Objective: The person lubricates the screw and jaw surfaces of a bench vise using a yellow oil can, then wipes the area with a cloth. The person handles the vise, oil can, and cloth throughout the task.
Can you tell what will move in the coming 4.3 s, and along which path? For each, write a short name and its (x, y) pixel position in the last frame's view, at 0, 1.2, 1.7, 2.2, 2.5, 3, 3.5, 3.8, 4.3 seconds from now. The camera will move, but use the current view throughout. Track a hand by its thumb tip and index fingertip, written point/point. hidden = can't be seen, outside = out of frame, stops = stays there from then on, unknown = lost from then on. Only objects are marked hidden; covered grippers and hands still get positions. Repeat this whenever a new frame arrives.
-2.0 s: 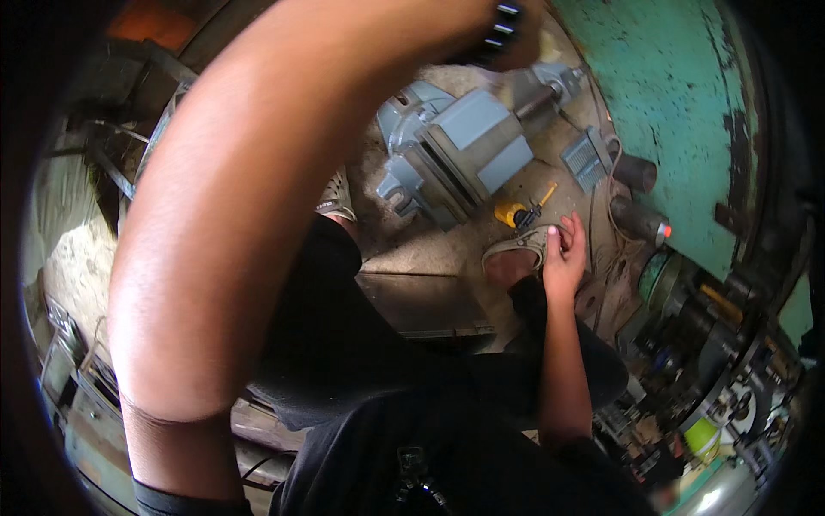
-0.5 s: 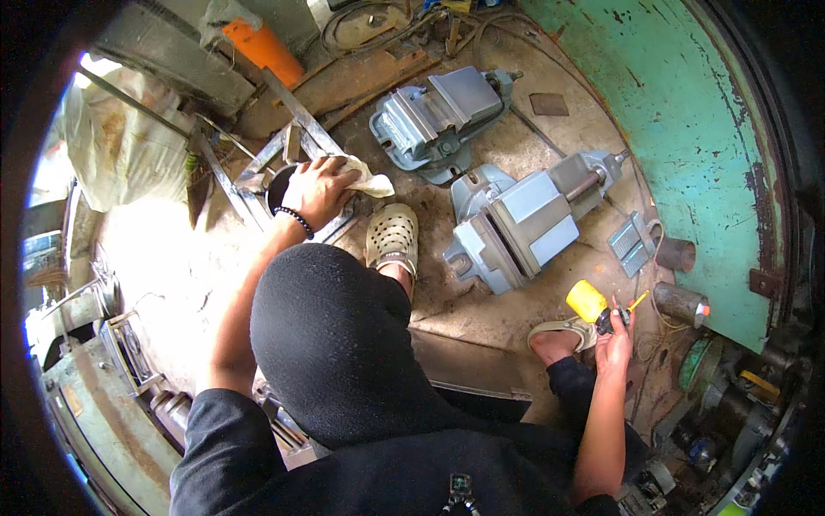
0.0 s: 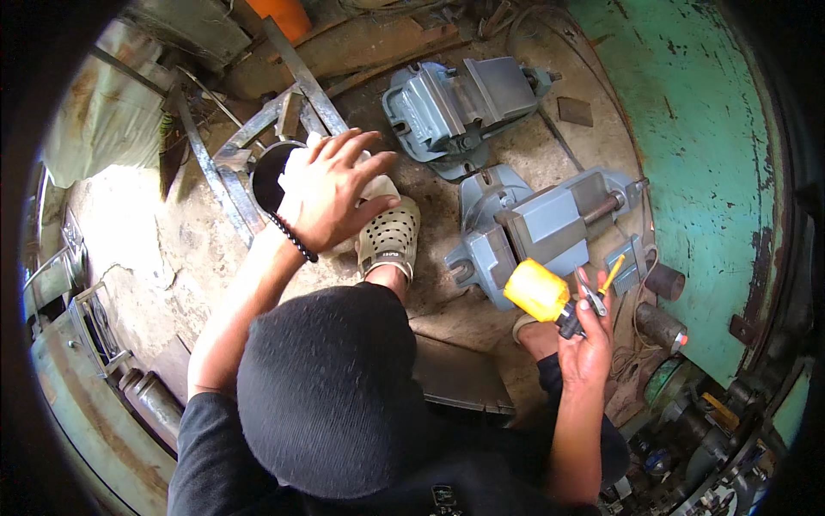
yellow oil can: (548, 298) (541, 214) (539, 199) (548, 190) (510, 216) (476, 217) (453, 255) (436, 251) (442, 250)
left hand: (387, 201)/(392, 151) (399, 224)/(406, 162) (476, 269)/(483, 230) (481, 244)/(478, 225) (483, 274)/(492, 173) (471, 268)/(474, 186) (439, 300)/(470, 245) (426, 296)/(454, 241) (422, 280)/(450, 217)
right hand: (581, 302)/(599, 271) (543, 266)/(554, 206) (538, 256)/(569, 199) (558, 269)/(570, 212) (457, 251)/(521, 180) (509, 281)/(488, 195) (522, 174)/(490, 184) (508, 169)/(477, 180) (558, 149)/(533, 152)

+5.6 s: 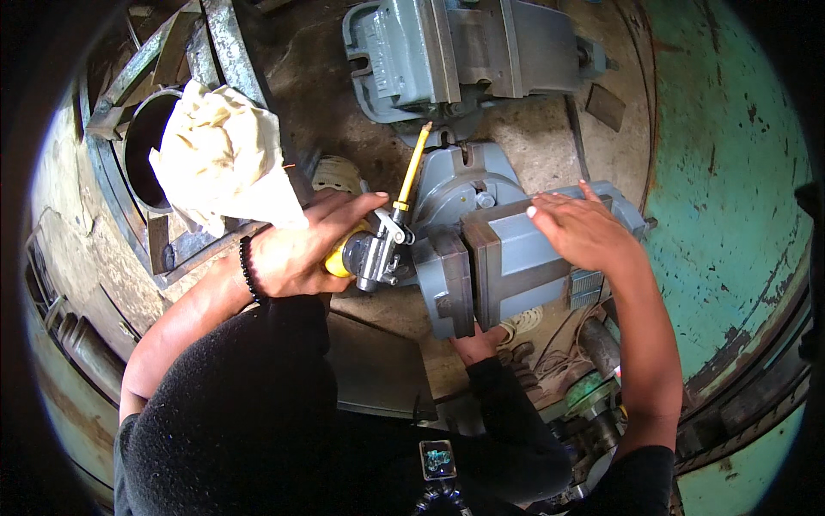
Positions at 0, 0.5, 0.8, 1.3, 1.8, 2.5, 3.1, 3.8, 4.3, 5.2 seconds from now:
yellow oil can: (361, 254) (364, 254) (362, 252) (364, 252) (366, 252) (369, 254) (372, 256) (371, 257) (373, 267) (507, 473)
left hand: (342, 278)/(378, 194) (347, 276)/(386, 193) (345, 269)/(388, 191) (346, 276)/(386, 194) (346, 272)/(389, 192) (350, 272)/(395, 194) (353, 272)/(401, 196) (354, 280)/(399, 200) (350, 280)/(404, 211) (483, 488)/(536, 451)
right hand: (536, 210)/(541, 200) (474, 230)/(491, 212) (503, 226)/(499, 215) (532, 208)/(545, 202) (489, 225)/(485, 213) (541, 210)/(535, 200) (557, 200)/(553, 199) (500, 208)/(493, 211) (603, 190)/(594, 181) (597, 441)/(593, 410)

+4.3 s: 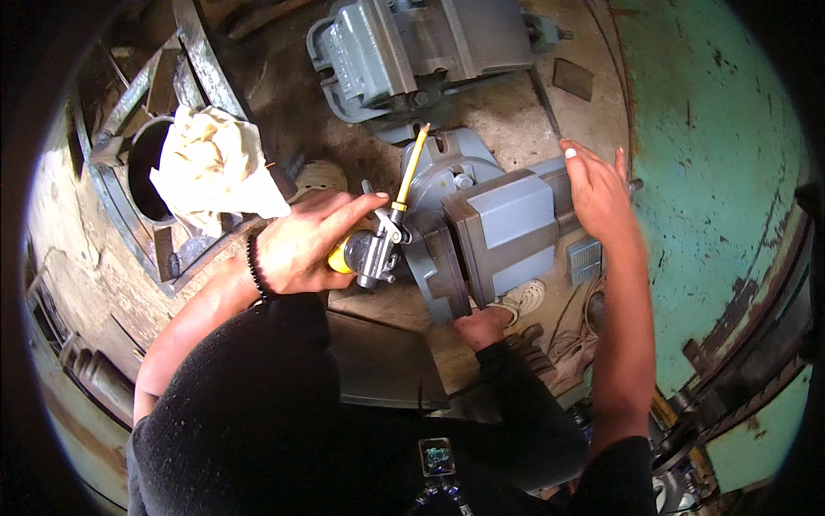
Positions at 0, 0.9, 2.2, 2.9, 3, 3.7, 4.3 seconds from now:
yellow oil can: (361, 253) (521, 447) (486, 379) (463, 358) (465, 355) (522, 444) (543, 452)
left hand: (342, 269)/(381, 196) (499, 467)/(548, 423) (464, 390)/(513, 368) (442, 363)/(486, 350) (442, 362)/(486, 350) (491, 435)/(572, 407) (508, 443)/(616, 408)
right hand: (572, 152)/(566, 148) (614, 410)/(605, 378) (552, 323)/(542, 313) (532, 328)/(522, 321) (533, 327)/(523, 319) (464, 295)/(465, 286) (453, 309)/(454, 287)

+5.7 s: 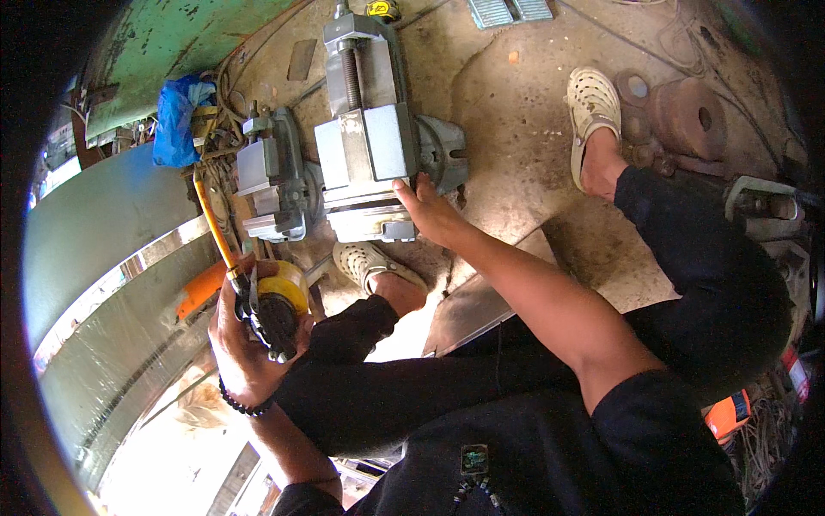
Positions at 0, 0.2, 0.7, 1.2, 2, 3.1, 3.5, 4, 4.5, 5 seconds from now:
yellow oil can: (276, 307) (276, 309) (273, 316) (278, 319) (287, 316) (287, 345) (289, 354) (291, 343) (296, 335) (288, 342)
left hand: (302, 314)/(252, 252) (304, 314)/(253, 254) (304, 321)/(250, 266) (308, 327)/(254, 275) (319, 326)/(267, 276) (328, 356)/(262, 304) (331, 366)/(265, 318) (328, 361)/(264, 303) (333, 356)/(271, 292) (328, 358)/(264, 309)
right hand: (394, 181)/(422, 176) (405, 162)/(410, 172) (454, 101)/(435, 122) (421, 99)/(413, 106) (430, 84)/(410, 95) (437, 158)/(422, 166) (427, 168)/(410, 176) (414, 169)/(411, 180) (411, 169)/(405, 177) (456, 116)/(430, 131)

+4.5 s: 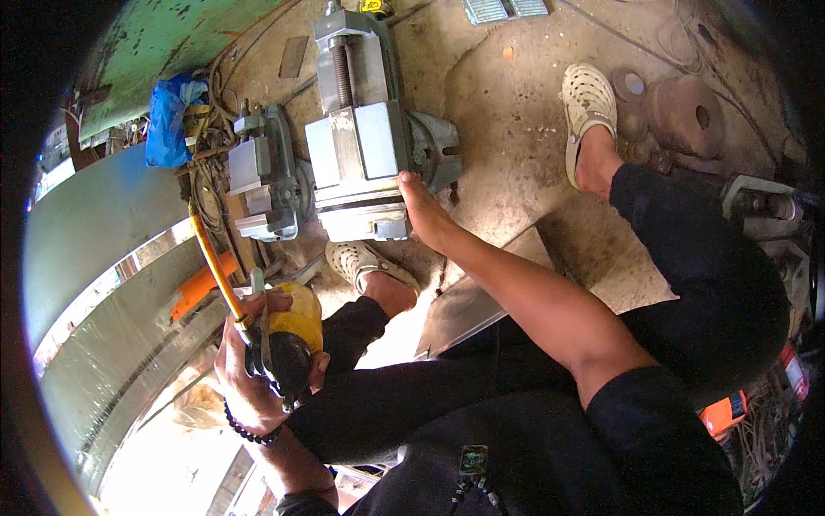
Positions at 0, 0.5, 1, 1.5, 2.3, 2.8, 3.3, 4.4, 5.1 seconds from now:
yellow oil can: (287, 339) (280, 345) (282, 343) (286, 340) (285, 342) (297, 366) (316, 240) (455, 18) (410, 40)
left hand: (324, 360)/(261, 296) (320, 361)/(255, 314) (322, 359)/(258, 308) (321, 356)/(262, 305) (323, 359)/(265, 310) (330, 368)/(270, 316) (350, 253)/(269, 171) (434, 54)/(371, 32) (233, 275)/(218, 261)
right hand: (403, 167)/(397, 175) (449, 113)/(423, 128) (448, 93)/(418, 105) (434, 87)/(418, 98) (427, 81)/(414, 87) (438, 101)/(444, 105) (501, 69)/outside (441, 22)/outside (411, 45)/(380, 42)

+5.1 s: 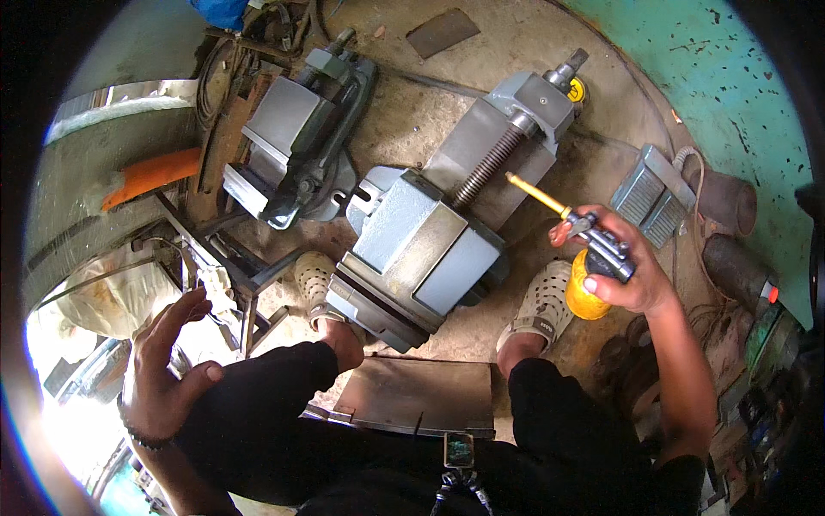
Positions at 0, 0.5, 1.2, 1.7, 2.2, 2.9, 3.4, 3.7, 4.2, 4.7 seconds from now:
yellow oil can: (597, 275) (558, 271) (553, 273) (554, 271) (550, 274) (551, 274) (556, 270) (561, 266) (565, 262) (570, 255)
left hand: (233, 377)/(195, 287) (235, 384)/(194, 297) (238, 395)/(197, 305) (239, 397)/(197, 306) (236, 397)/(196, 308) stops
right hand: (592, 283)/(573, 216) (550, 291)/(523, 238) (546, 294)/(520, 238) (545, 291)/(521, 233) (540, 295)/(518, 238) (542, 292)/(519, 233) (546, 290)/(525, 231) (549, 284)/(531, 225) (551, 276)/(539, 219) (558, 272)/(544, 213)

